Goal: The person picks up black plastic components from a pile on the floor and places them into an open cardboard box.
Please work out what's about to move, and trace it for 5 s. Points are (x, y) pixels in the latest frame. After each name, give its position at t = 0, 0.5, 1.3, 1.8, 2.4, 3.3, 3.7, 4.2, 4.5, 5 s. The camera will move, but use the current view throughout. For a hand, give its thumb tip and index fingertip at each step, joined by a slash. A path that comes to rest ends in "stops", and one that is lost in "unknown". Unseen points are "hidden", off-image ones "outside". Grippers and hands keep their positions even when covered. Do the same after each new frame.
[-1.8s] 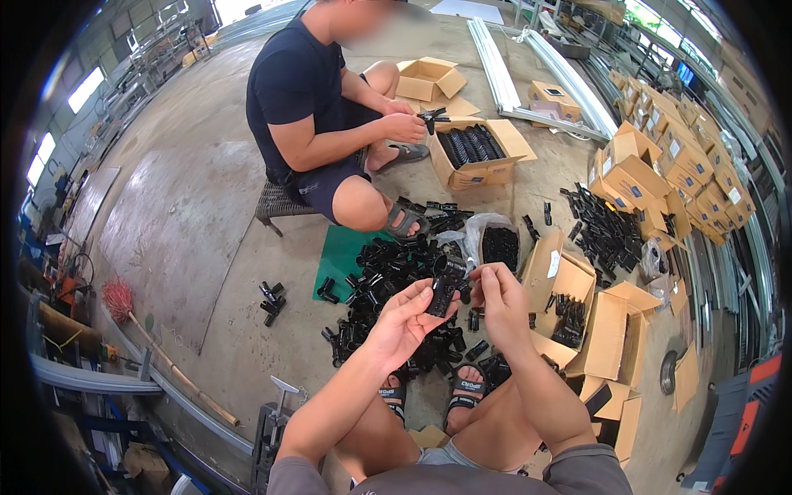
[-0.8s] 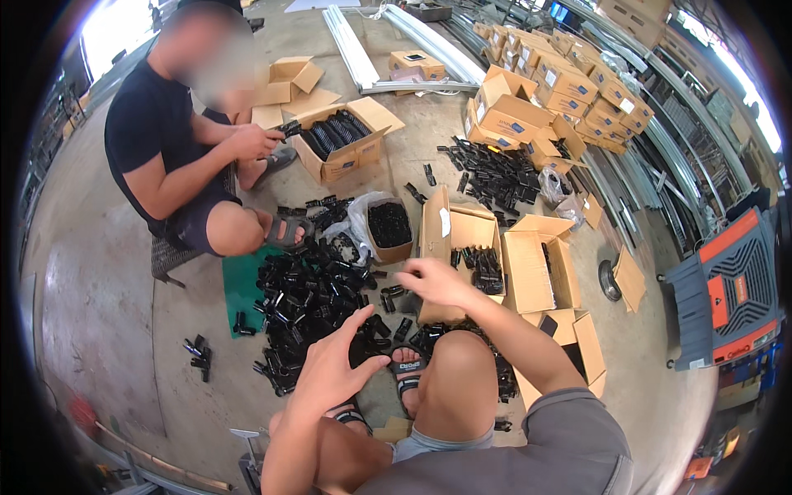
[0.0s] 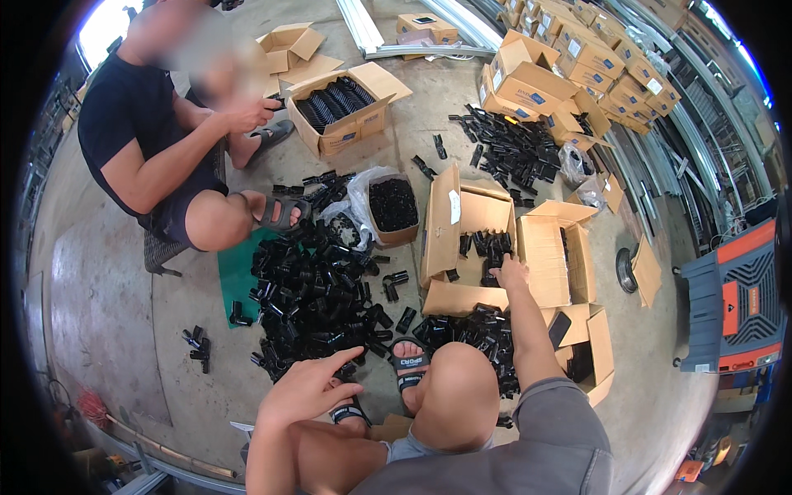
black pipe joint connector: (497, 256) (497, 256) (494, 257) (487, 245) (300, 323) (288, 320) (305, 330) (302, 335) (315, 348) (312, 343)
left hand: (362, 390)/(359, 347) (364, 389)/(361, 349) (365, 397)/(360, 353) (358, 376)/(354, 335) (297, 325)/(325, 329) (310, 346)/(297, 310) (325, 352)/(308, 314) (331, 363)/(293, 303) (339, 371)/(310, 310) (333, 366)/(313, 314)
right hand: (493, 271)/(508, 259) (502, 259)/(510, 254) (496, 268)/(496, 257) (500, 248)/(491, 231) (314, 315)/(282, 294) (301, 318)/(292, 285) (316, 335)/(301, 303) (321, 340)/(305, 300) (322, 343)/(310, 295) (318, 333)/(310, 299)

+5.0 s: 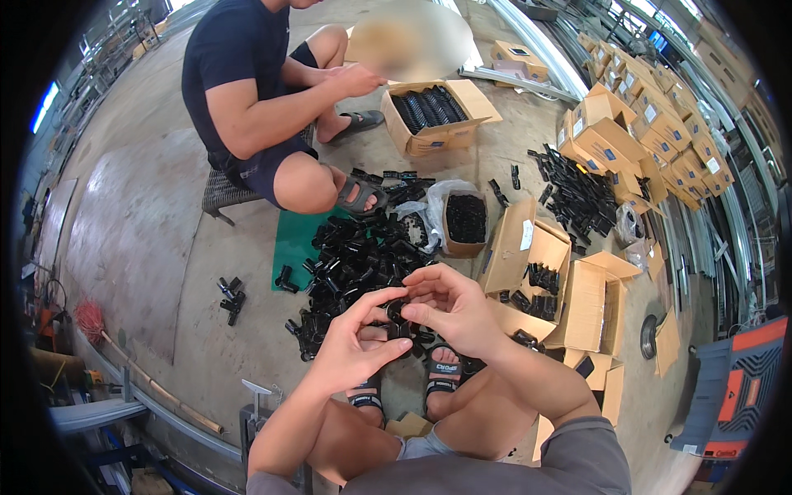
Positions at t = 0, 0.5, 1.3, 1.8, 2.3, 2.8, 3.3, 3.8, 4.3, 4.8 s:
black pipe joint connector: (398, 318) (376, 312) (369, 310) (361, 306) (390, 316) (394, 325) (357, 311) (354, 294) (350, 301) (351, 280)
left hand: (409, 346)/(403, 292) (385, 329)/(388, 290) (378, 324)/(383, 283) (374, 318)/(359, 270) (394, 333)/(387, 288) (397, 340)/(387, 298) (371, 318)/(350, 303) (360, 309)/(341, 297) (356, 316)/(339, 301) (359, 297)/(339, 283)
right hand: (406, 311)/(403, 278) (480, 211)/(480, 209) (453, 235)/(450, 232) (458, 219)/(460, 217) (404, 316)/(399, 308) (406, 328)/(401, 324) (450, 239)/(447, 234) (434, 238)/(434, 239) (416, 246)/(418, 247) (414, 218)/(411, 215)

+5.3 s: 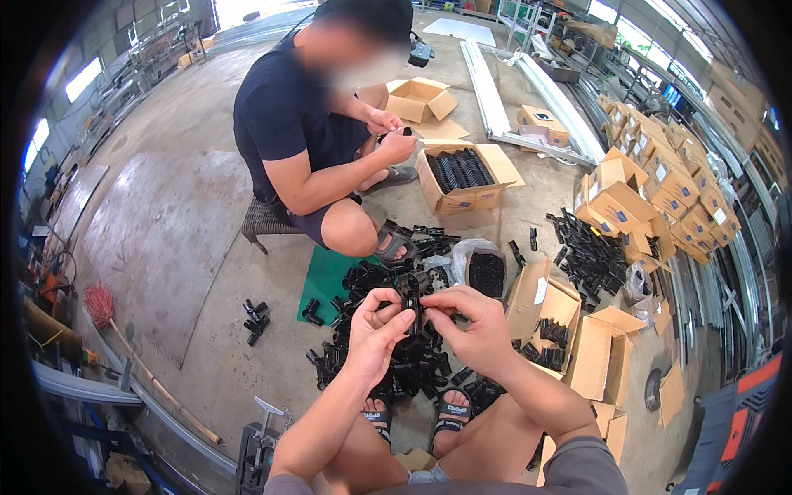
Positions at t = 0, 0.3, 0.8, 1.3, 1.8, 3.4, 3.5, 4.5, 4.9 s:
black pipe joint connector: (412, 303) (421, 308) (420, 306) (421, 307) (420, 310) (532, 389) (532, 385) hidden hidden
black pipe joint connector: hidden hidden hidden hidden hidden hidden hidden (553, 340) (446, 361)
left hand: (411, 312)/(397, 298) (414, 318)/(400, 303) (420, 321)/(402, 306) (423, 327)/(403, 313) (422, 331)/(402, 314) (443, 369)/(445, 341) (441, 369)/(444, 342) (436, 367)/(441, 344) (445, 342)/(454, 341)
right hand: (435, 312)/(432, 297) (440, 316)/(440, 301) (439, 314)/(440, 299) (437, 315)/(440, 310) (436, 325)/(442, 321) (518, 392)/(532, 392) (519, 399)/(534, 400) (544, 344)/(552, 342) (458, 366)/(453, 345)

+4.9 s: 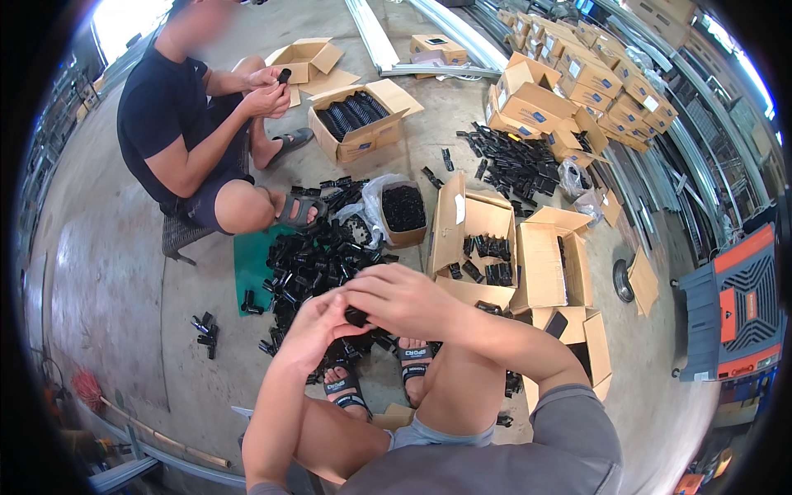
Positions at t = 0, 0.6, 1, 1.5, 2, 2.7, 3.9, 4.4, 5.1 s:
black pipe joint connector: (355, 314) (298, 282) (295, 277) (318, 285) (340, 291) (330, 290) (333, 299) stops
left hand: (343, 295)/(363, 289) (288, 303)/(277, 253) (300, 292)/(284, 257) (328, 309)/(308, 260) (338, 312)/(322, 266) (332, 312)/(316, 271) (345, 328)/(325, 274) (355, 316)/(325, 269) (355, 322)/(332, 270)
right hand: (370, 315)/(352, 296) (337, 296)/(324, 276) (319, 286)/(321, 279) (323, 285)/(320, 269) (345, 259)/(338, 264) (345, 285)/(329, 269) (343, 278)/(330, 272) (347, 269)/(344, 266) (345, 279)/(334, 266)

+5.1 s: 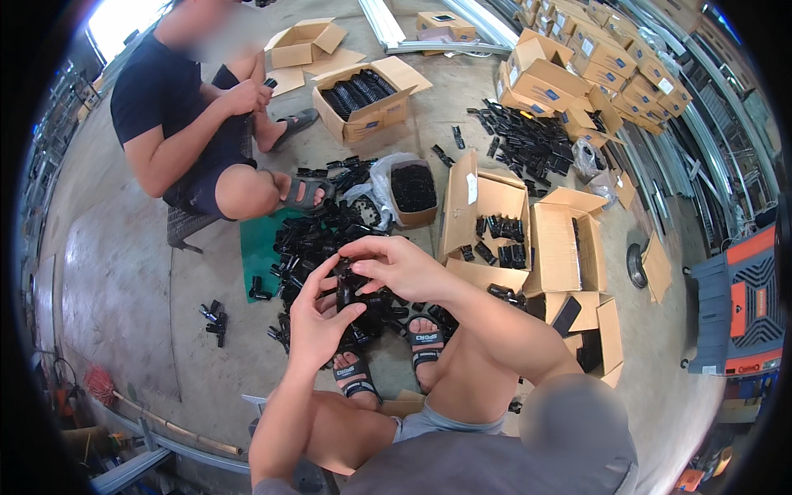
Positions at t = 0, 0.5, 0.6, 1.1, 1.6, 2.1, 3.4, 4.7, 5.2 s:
black pipe joint connector: (345, 286) (349, 292) (349, 292) (350, 297) (350, 296) (354, 300) (319, 290) (339, 303) (301, 292)
left hand: (363, 309)/(338, 256) (364, 314)/(339, 260) (364, 317)/(340, 262) (364, 321)/(345, 270) (363, 316)/(335, 264) (366, 329)/(348, 275) (332, 295)/(316, 266) (348, 314)/(324, 270) (315, 300)/(291, 292)
right hand: (351, 265)/(340, 252) (345, 267)/(347, 260) (346, 268)/(349, 261) (346, 280)/(349, 271) (342, 278)/(336, 270) (348, 280)/(347, 266) (427, 203)/(428, 201) (345, 302)/(340, 299) (385, 206)/(384, 204)

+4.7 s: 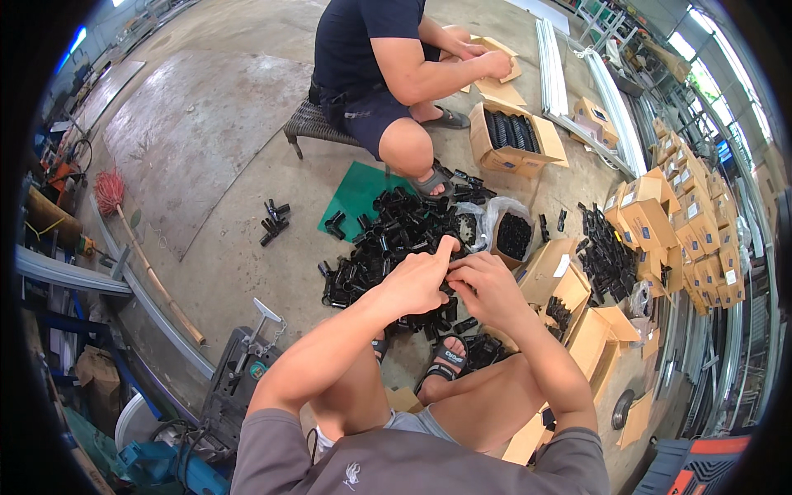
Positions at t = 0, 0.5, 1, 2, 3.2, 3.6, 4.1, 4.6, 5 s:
black pipe joint connector: (447, 282) (430, 252) (420, 237) (457, 219) (475, 230) stops
left hand: (443, 295)/(452, 249) (438, 267)/(420, 247) (423, 256)/(408, 240) (453, 235)/(441, 218) (477, 255)/(458, 231) (471, 255)/(454, 233) stops
right hand: (456, 284)/(452, 279) (504, 235)/(502, 232) (472, 237)/(471, 237) (486, 223)/(486, 211) (492, 243)/(495, 233) (491, 246)/(495, 235) (489, 247)/(492, 235) (487, 245)/(491, 237) (484, 247)/(488, 241)

